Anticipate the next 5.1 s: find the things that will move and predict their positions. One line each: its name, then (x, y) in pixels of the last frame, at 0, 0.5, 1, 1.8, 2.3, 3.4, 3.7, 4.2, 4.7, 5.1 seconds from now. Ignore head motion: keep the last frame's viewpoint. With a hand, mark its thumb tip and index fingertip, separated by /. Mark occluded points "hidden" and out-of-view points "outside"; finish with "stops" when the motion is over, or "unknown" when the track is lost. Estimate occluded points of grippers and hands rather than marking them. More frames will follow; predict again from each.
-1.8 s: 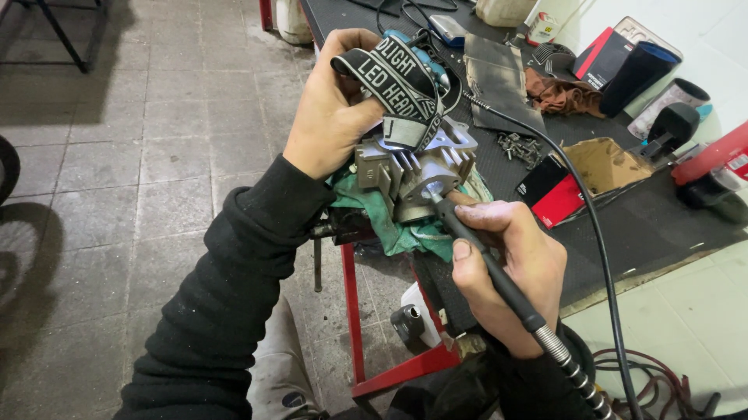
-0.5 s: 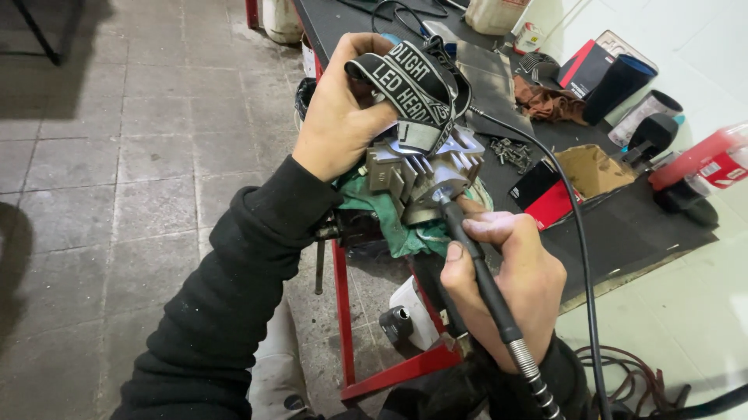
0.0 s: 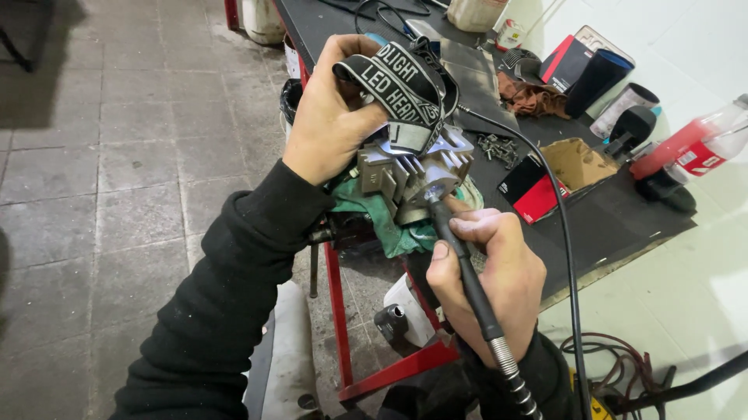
black flex-shaft rotary tool handpiece: (466, 271) (462, 270) (461, 267) (453, 274) (465, 271) (443, 278) (439, 279) (444, 278) (437, 280) (450, 268)
right hand: (440, 242)/(468, 225) (439, 237)/(466, 223) (432, 235)/(460, 222) (422, 236)/(451, 222) (433, 242)/(460, 225) (416, 247)/(448, 238) (410, 249)/(443, 241) (416, 247)/(447, 237) (410, 251)/(441, 243) (419, 237)/(450, 223)

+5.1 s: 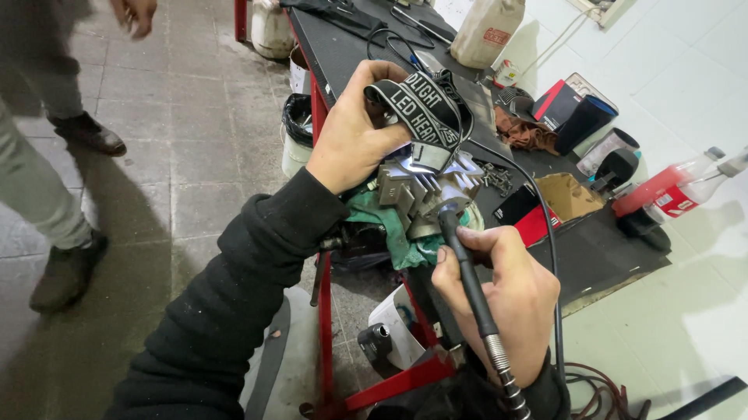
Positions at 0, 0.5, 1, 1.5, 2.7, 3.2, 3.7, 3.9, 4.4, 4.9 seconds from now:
LED headlamp with black and grey strap: (423, 117) (423, 118) (422, 114) (411, 118) (420, 95) (451, 82) (446, 121) (468, 148) (419, 126) (426, 129)
black flex-shaft rotary tool handpiece: (470, 276) (470, 277) (536, 325) (537, 325) hidden hidden hidden (476, 323) (548, 347) (516, 313)
left hand: (410, 131)/(401, 78) (410, 131)/(401, 80) (408, 133)/(402, 78) (405, 126)/(400, 80) (411, 99)/(415, 44) (449, 82)/(449, 19) (450, 119)/(443, 62) (471, 154)/(470, 83) (417, 125)/(412, 86) (413, 130)/(412, 96)
right hand: (441, 247)/(470, 236) (441, 243)/(468, 230) (512, 306)/(528, 279) (507, 312)/(518, 277) unknown

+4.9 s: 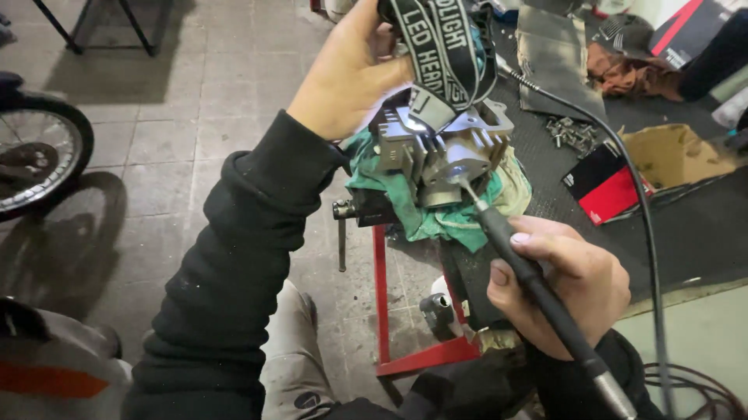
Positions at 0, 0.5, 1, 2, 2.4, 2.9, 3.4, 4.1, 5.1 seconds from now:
black flex-shaft rotary tool handpiece: (540, 289) (513, 265) (489, 262) (492, 259) (502, 257) (488, 253) (490, 254) (496, 263) (491, 265)
left hand: (429, 59)/(423, 13) (434, 59)/outside (433, 65)/(420, 8) (434, 74)/(427, 4) (434, 71)/(421, 9) (430, 75)/(418, 12) (432, 76)/(416, 16) (427, 75)/(415, 15) (445, 68)/outside
right hand: (489, 266)/(533, 234) (470, 230)/(501, 199) (451, 228)/(493, 212) (454, 228)/(493, 210) (465, 227)/(498, 211) (450, 225)/(483, 203) (452, 226)/(485, 205) (462, 240)/(493, 217) (459, 235)/(490, 211)

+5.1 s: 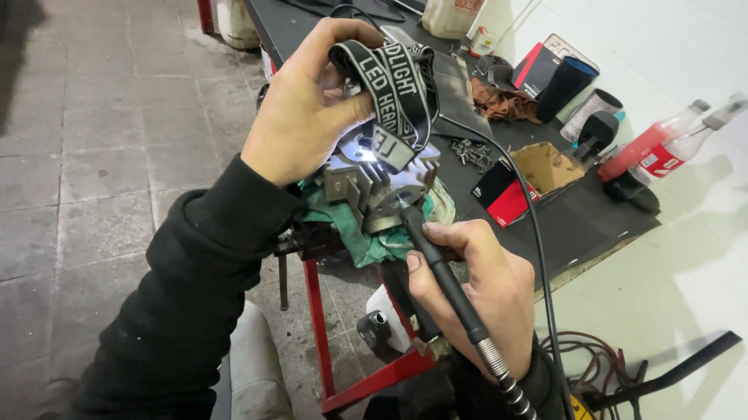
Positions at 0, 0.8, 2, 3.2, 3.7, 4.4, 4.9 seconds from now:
right hand: (414, 252)/(438, 229) (419, 252)/(442, 227) (417, 252)/(439, 223) (419, 251)/(434, 215) (416, 252)/(431, 215) (416, 247)/(428, 210) (414, 246)/(426, 210)

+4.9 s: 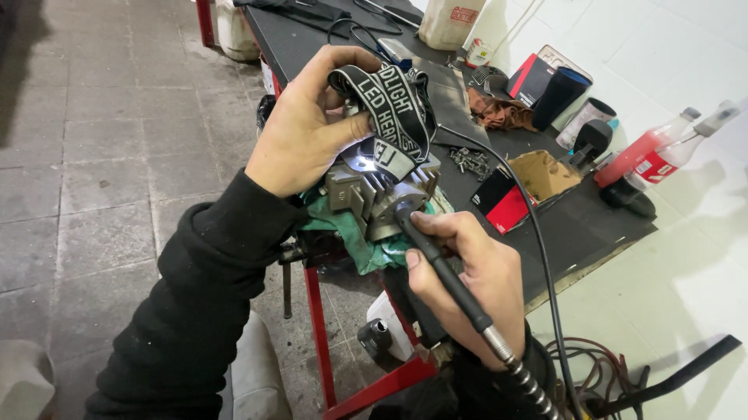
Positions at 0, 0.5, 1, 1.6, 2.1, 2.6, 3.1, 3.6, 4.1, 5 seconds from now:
right hand: (415, 252)/(425, 217) (417, 250)/(424, 215) (416, 249)/(423, 215) (415, 250)/(423, 214) (414, 250)/(435, 223) stops

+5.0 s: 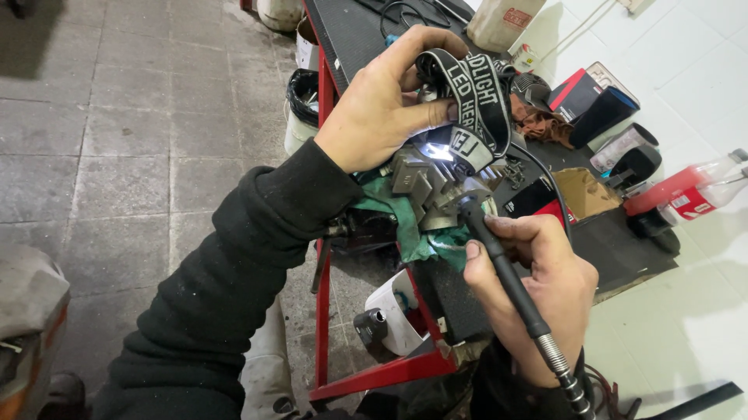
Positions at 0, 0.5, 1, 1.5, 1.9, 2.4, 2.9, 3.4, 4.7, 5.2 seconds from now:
right hand: (472, 243)/(498, 222) (473, 242)/(499, 223) (476, 243)/(499, 223) (459, 245)/(493, 224) (473, 240)/(498, 221) (471, 248)/(498, 226) (471, 256)/(496, 233) (465, 251)/(495, 233) (476, 254)/(502, 230) (481, 257)/(504, 234)

